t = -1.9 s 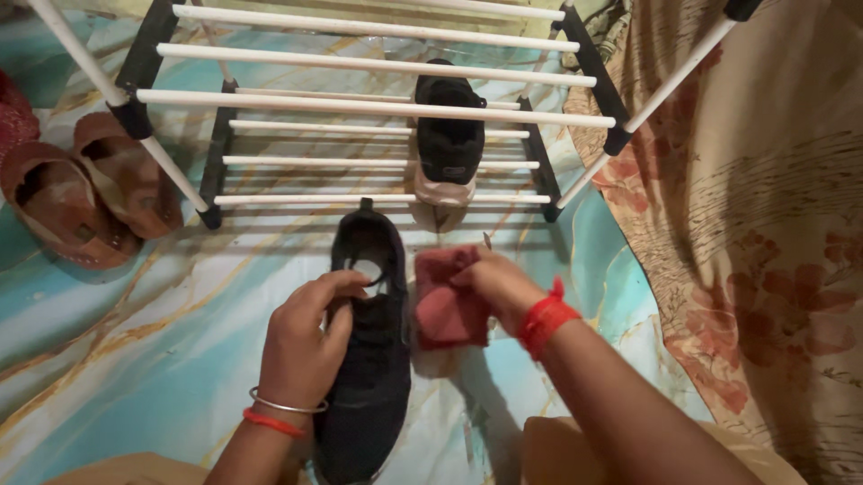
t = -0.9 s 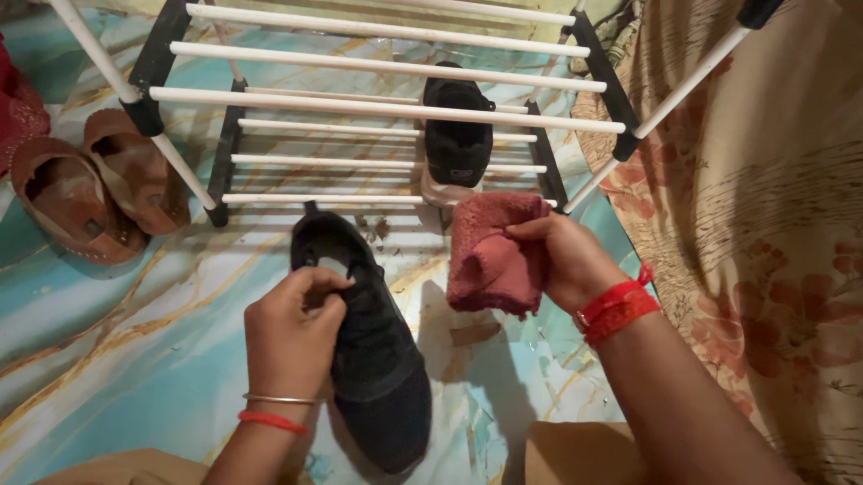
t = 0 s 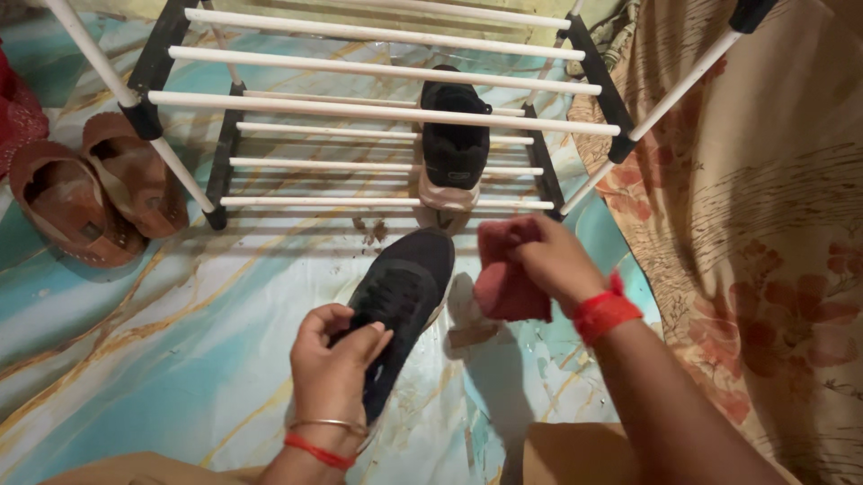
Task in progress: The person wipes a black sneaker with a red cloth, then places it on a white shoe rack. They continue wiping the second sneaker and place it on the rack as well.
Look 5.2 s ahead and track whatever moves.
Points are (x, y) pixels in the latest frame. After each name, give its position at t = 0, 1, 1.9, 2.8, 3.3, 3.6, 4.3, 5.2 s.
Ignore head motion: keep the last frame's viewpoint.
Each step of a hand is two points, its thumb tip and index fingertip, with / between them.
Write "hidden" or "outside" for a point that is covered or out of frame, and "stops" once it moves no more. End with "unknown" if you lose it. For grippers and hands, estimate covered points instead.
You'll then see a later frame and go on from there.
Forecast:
black sneaker with white sole: (392, 317) (405, 305) (400, 322) (402, 333) (405, 335) (396, 339) (402, 332) (418, 352)
red cloth: (510, 269) (460, 311) (478, 317) (475, 289) (486, 296) (465, 334) (491, 265) (481, 285)
left hand: (377, 328)/(354, 314) (392, 349)/(406, 338) (375, 334)/(377, 310) (371, 320)/(357, 314) (377, 321)/(365, 314) (376, 323)/(363, 315) (370, 359)/(362, 347) (355, 336)/(379, 322)
right hand: (518, 252)/(508, 231) (452, 293)/(455, 271) (470, 288)/(454, 270) (475, 276)/(453, 258) (483, 279)/(467, 264) (465, 303)/(442, 289) (489, 247)/(485, 230) (477, 278)/(474, 263)

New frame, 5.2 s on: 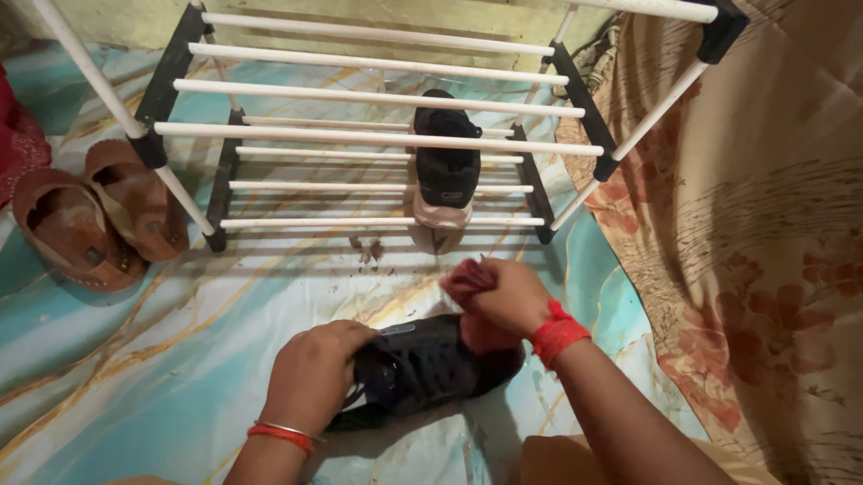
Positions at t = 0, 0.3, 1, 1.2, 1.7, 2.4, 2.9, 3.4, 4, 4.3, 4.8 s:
black sneaker with white sole: (411, 368) (402, 368) (392, 355) (381, 355) (371, 346) (356, 319) (349, 319) (382, 331) (384, 332) stops
red cloth: (472, 299) (493, 307) (465, 280) (456, 269) (431, 281) (438, 301) (375, 332) (430, 281) (427, 287) (444, 268) (450, 257)
left hand: (349, 353)/(373, 339) (310, 376)/(301, 359) (312, 380)/(317, 384) (308, 376)/(319, 384) (306, 369)/(313, 384) (323, 374)/(332, 382) (327, 395)/(334, 383) (323, 400)/(333, 389) (328, 393)/(329, 385) (329, 393)/(329, 385) (324, 394)/(325, 361)
right hand: (468, 292)/(465, 278) (476, 296)/(490, 291) (474, 272)/(470, 247) (470, 257)/(464, 236) (448, 294)/(439, 259) (454, 298)/(448, 264) (378, 371)/(373, 302) (458, 312)/(429, 272) (436, 319)/(421, 281) (449, 300)/(434, 270) (463, 286)/(445, 248)

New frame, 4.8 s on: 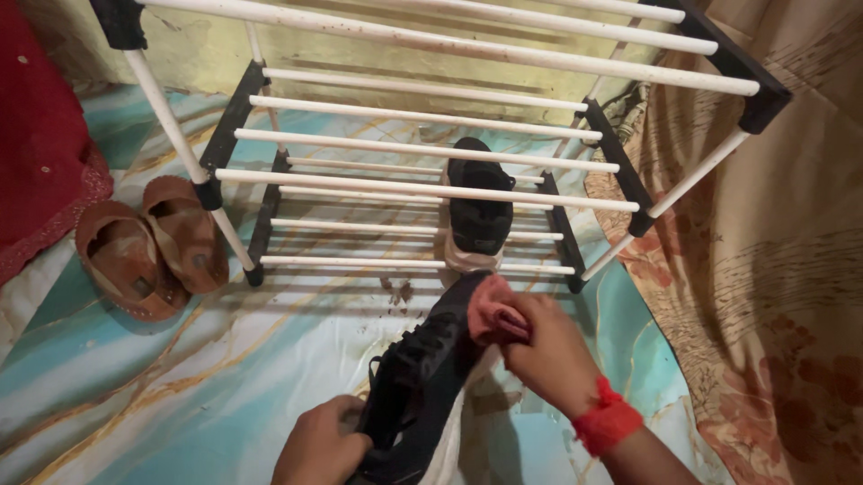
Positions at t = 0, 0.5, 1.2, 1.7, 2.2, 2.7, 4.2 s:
red cloth: (494, 313) (484, 309) (478, 325) (484, 322) (473, 321) (489, 315) (476, 337)
left hand: (361, 442)/(362, 406) (351, 441)/(383, 391) (360, 440)/(379, 384) (370, 429)/(379, 384) (372, 426)/(378, 379) (375, 430)/(386, 384) (383, 426)/(388, 386)
right hand: (506, 342)/(489, 302) (498, 348)/(488, 308) (487, 343)/(485, 315) (489, 342)/(488, 310) (485, 349)/(487, 315) (505, 340)/(502, 307) (503, 359)/(481, 327)

